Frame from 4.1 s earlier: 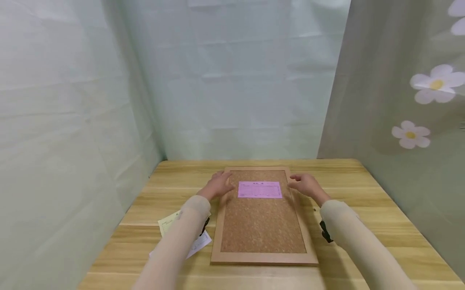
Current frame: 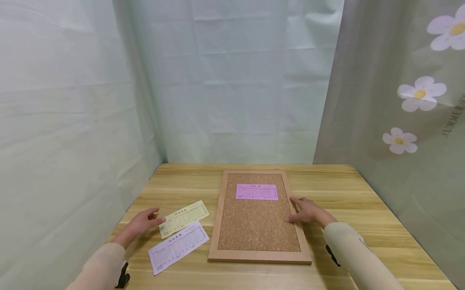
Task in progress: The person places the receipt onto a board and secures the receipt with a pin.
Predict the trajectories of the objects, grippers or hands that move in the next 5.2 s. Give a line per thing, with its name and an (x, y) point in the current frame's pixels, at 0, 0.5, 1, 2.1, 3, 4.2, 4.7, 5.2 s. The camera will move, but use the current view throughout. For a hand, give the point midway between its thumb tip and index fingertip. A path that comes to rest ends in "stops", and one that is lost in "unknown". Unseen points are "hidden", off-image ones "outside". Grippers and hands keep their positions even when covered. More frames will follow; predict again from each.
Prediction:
yellow paper receipt: (183, 219) (183, 219) (183, 219) (183, 219) (184, 219) (181, 214) (182, 213) (184, 208)
left hand: (152, 214) (150, 219) (150, 221) (150, 224) (150, 222) (147, 216) (150, 215) (151, 210)

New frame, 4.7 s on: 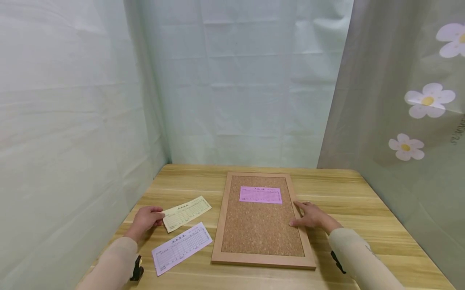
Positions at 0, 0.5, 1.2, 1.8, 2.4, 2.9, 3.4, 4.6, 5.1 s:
yellow paper receipt: (186, 213) (187, 209) (192, 199) (201, 192) (218, 189) (231, 189) (243, 193) (261, 205) (262, 211)
left hand: (153, 214) (155, 210) (162, 196) (171, 189) (188, 184) (203, 184) (216, 186) (233, 196) (235, 200)

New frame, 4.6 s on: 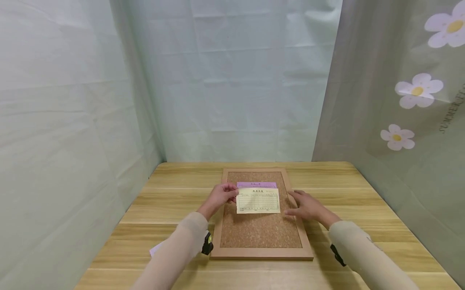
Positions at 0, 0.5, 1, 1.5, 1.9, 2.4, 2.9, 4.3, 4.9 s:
left hand: (230, 192) (233, 197) (233, 196) (232, 196) (231, 196) (228, 192) (227, 190) (231, 202) (232, 205)
right hand: (279, 201) (272, 208) (269, 211) stops

